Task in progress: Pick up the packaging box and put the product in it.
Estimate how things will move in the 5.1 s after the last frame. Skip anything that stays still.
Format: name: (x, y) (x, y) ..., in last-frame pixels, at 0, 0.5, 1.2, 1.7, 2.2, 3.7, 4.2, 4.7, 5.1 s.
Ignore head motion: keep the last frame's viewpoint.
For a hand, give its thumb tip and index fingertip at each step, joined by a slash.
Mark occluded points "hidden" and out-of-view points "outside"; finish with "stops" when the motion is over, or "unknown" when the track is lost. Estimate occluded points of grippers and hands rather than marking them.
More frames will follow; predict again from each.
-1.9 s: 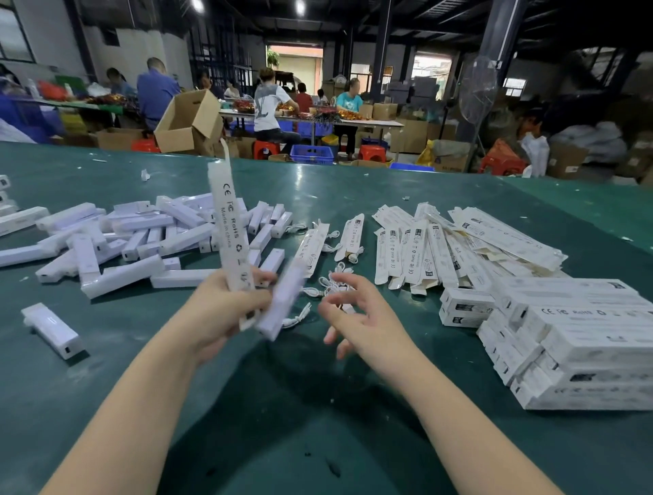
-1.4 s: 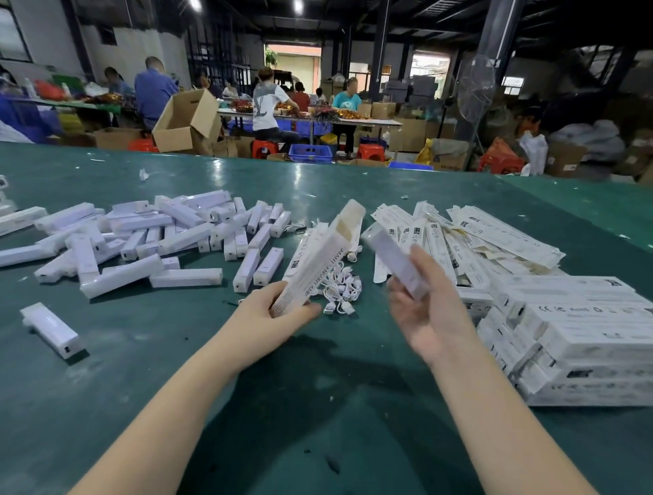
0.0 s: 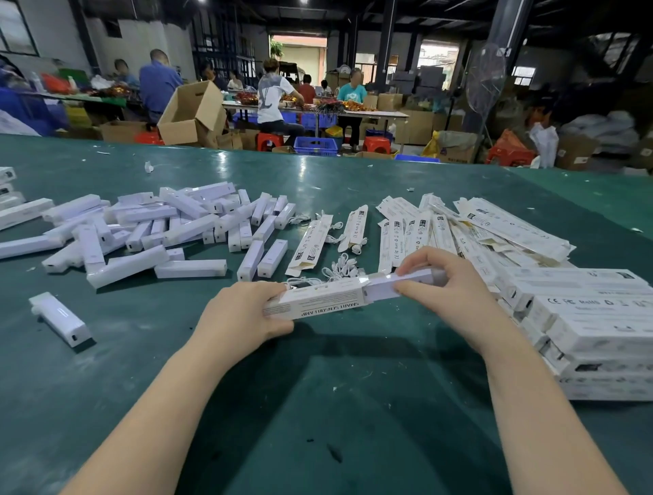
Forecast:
white printed packaging box: (318, 298) (330, 284) (240, 247) (278, 270) (288, 269) (307, 268) (289, 267) (285, 239) (314, 272)
white rectangular sensor lamp: (398, 285) (384, 260) hidden hidden hidden hidden hidden hidden hidden
small coiled white cable: hidden hidden hidden hidden hidden (327, 309) (326, 296) (348, 275) (383, 248)
left hand: (287, 320)/(279, 318) (307, 315)/(300, 316) (264, 240)/(277, 257) (295, 252)/(309, 273) (310, 266)/(321, 284) (333, 311)/(329, 311) (328, 303)/(328, 300) (311, 298)/(311, 288) (268, 294)/(277, 294)
right hand: (393, 284)/(398, 274) (384, 255)/(421, 240) (341, 286)/(341, 273) (288, 332)/(306, 336) (287, 332)/(306, 346) (342, 314)/(328, 298) (317, 322)/(309, 273) (347, 286)/(340, 254) (376, 257)/(385, 242)

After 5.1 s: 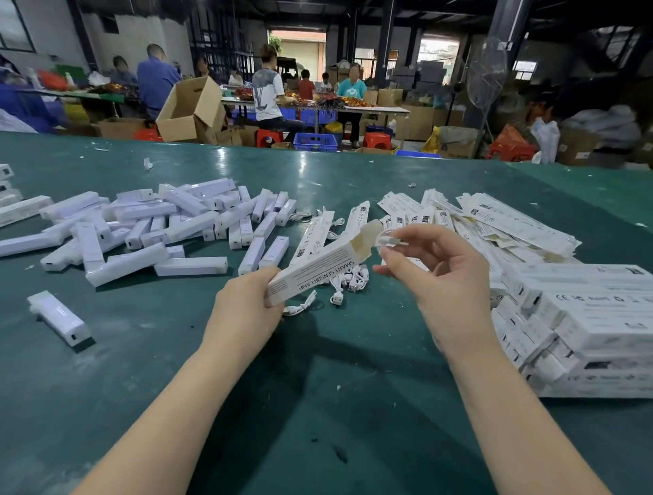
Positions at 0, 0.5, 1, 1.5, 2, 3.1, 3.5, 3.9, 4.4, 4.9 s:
white printed packaging box: (316, 268) (320, 276) (322, 287) (326, 283) (328, 276) (329, 280) (333, 279) (338, 280) (340, 277) (343, 275)
small coiled white cable: (389, 243) (383, 256) (376, 279) hidden hidden hidden hidden hidden hidden hidden
left hand: (271, 291)/(280, 291) (254, 301)/(269, 290) (260, 306)/(276, 295) (276, 304)/(286, 298) (290, 300)/(291, 300) (289, 302)/(286, 310) (292, 302)/(295, 308) (330, 302)/(301, 315) (337, 298)/(302, 319) (339, 297)/(320, 304)
right hand: (381, 252)/(391, 237) (378, 259)/(387, 253) (372, 267)/(375, 261) (371, 269)/(374, 250) (385, 262)/(374, 238) (370, 252)/(372, 245) (377, 248)/(374, 240) (383, 245)/(379, 239) (384, 246)/(376, 235) (377, 250)/(378, 226)

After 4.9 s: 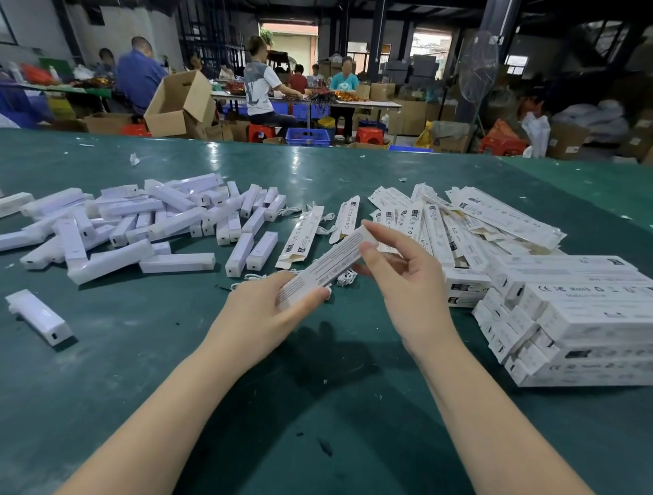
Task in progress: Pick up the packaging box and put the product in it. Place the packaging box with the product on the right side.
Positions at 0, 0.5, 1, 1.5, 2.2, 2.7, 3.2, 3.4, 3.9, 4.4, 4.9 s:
white printed packaging box: (326, 267) (335, 230) (438, 257) (463, 261) stops
white printed packaging box: (409, 221) (409, 221) (409, 221) (409, 221) (409, 221) (404, 226) (357, 214) (276, 244) (216, 247) (219, 240) (228, 249)
left hand: (324, 290)/(307, 298) (302, 262)/(316, 245) (313, 273)/(328, 259) (320, 289)/(335, 281) (323, 297)/(341, 296) (317, 293)/(334, 294) (302, 279)/(317, 282) (290, 250)/(314, 274) (267, 235)/(281, 264) (273, 235)/(291, 255) (282, 242)/(298, 263)
right hand: (362, 243)/(362, 219) (328, 264)/(345, 213) (385, 260)/(382, 243) (422, 253)/(435, 236) (400, 263)/(425, 244) (376, 274)/(380, 256) (380, 246)/(376, 216) (321, 283)/(312, 268) (286, 306)/(290, 302) (273, 309)/(279, 303) (283, 305)/(286, 303)

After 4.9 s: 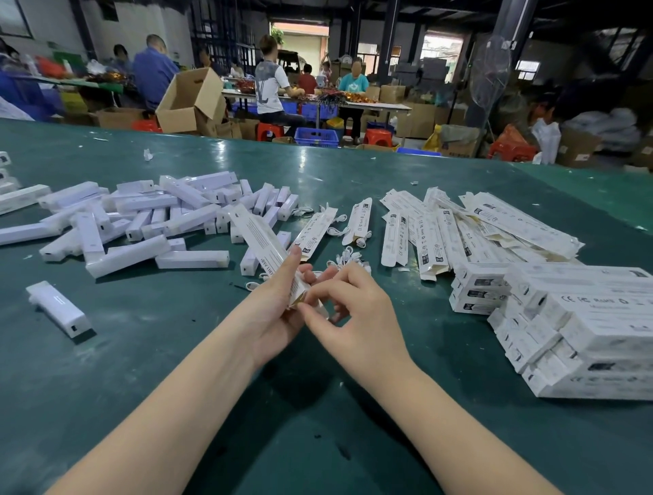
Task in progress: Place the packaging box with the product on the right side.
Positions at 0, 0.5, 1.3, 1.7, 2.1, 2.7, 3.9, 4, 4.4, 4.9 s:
white printed packaging box: (267, 252) (260, 250) (268, 250) (266, 251) (291, 256) (264, 223) (325, 212) (326, 226) (320, 257) (323, 268)
white rectangular sensor lamp: (249, 264) (249, 264) (249, 264) (249, 264) (249, 264) hidden (381, 263) (410, 254) (448, 242) (414, 234)
left hand: (300, 243)/(315, 264) (293, 240)/(305, 264) (302, 242)/(318, 271) (302, 243)/(321, 272) (322, 255)/(331, 277) (268, 267)/(258, 282) (302, 261)/(305, 251) (316, 264)/(303, 245) (298, 282)/(291, 273) (312, 295)/(299, 299)
right hand: (301, 307)/(304, 305) (296, 310)/(286, 311) (294, 302)/(318, 289) (294, 302)/(311, 288) (293, 315)/(345, 242) (324, 281)/(342, 242) (368, 257)/(378, 260) (406, 243)/(417, 239) (443, 223)/(461, 226) (414, 231)/(441, 215)

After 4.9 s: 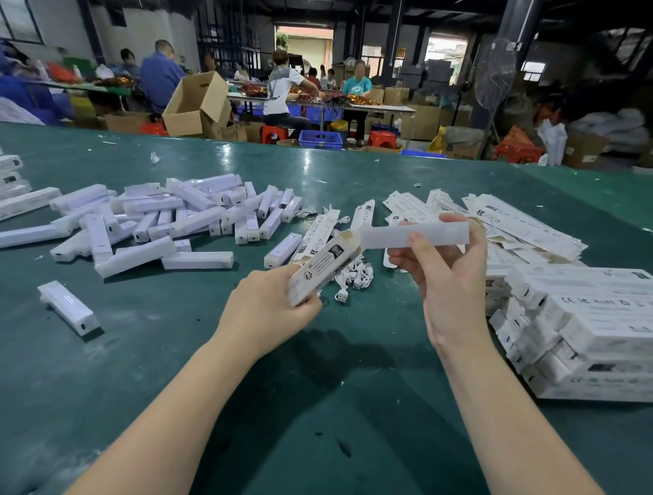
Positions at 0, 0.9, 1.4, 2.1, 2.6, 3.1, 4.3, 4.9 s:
white printed packaging box: (323, 268) (324, 277) (331, 288) (333, 291) (327, 276) (295, 243) (292, 282) (292, 283)
white rectangular sensor lamp: (413, 236) (408, 244) (416, 251) (401, 253) hidden hidden hidden hidden
small coiled white cable: (342, 293) (342, 293) (342, 293) (342, 293) (342, 293) (341, 294) (329, 281) (334, 285)
left hand: (313, 296)/(301, 300) (307, 305)/(292, 305) (315, 316)/(291, 315) (317, 322)/(300, 317) (318, 307)/(313, 308) (294, 271)/(292, 278) (330, 290)/(333, 287) (329, 277)/(333, 285)
right hand: (413, 233)/(441, 216) (412, 244)/(425, 214) (422, 249)/(438, 229) (398, 253)/(429, 223) (349, 260)/(342, 262) (333, 313)/(330, 297) (327, 300)/(323, 271) (325, 293)/(326, 273)

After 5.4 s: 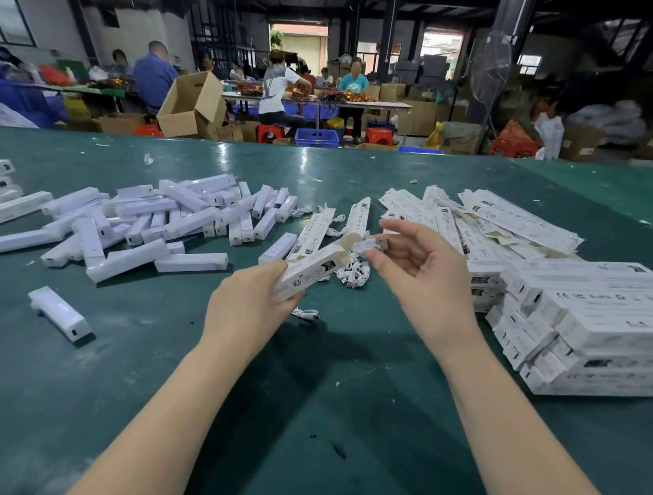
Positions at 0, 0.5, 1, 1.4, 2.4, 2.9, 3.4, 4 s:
white printed packaging box: (311, 270) (321, 278) (319, 282) (315, 283) (318, 273) (321, 283) (307, 267) (317, 273)
left hand: (300, 285)/(278, 288) (307, 296)/(291, 291) (304, 298)/(287, 295) (305, 298)/(294, 291) (311, 291)/(300, 297) (321, 304)/(307, 306) (311, 288)/(301, 300) (310, 293)/(305, 303)
right hand: (365, 251)/(377, 222) (357, 260)/(364, 240) (351, 273)/(350, 251) (350, 268)/(348, 262) (360, 251)/(361, 225) (359, 264)/(350, 257) (334, 268)/(325, 231) (346, 254)/(343, 238)

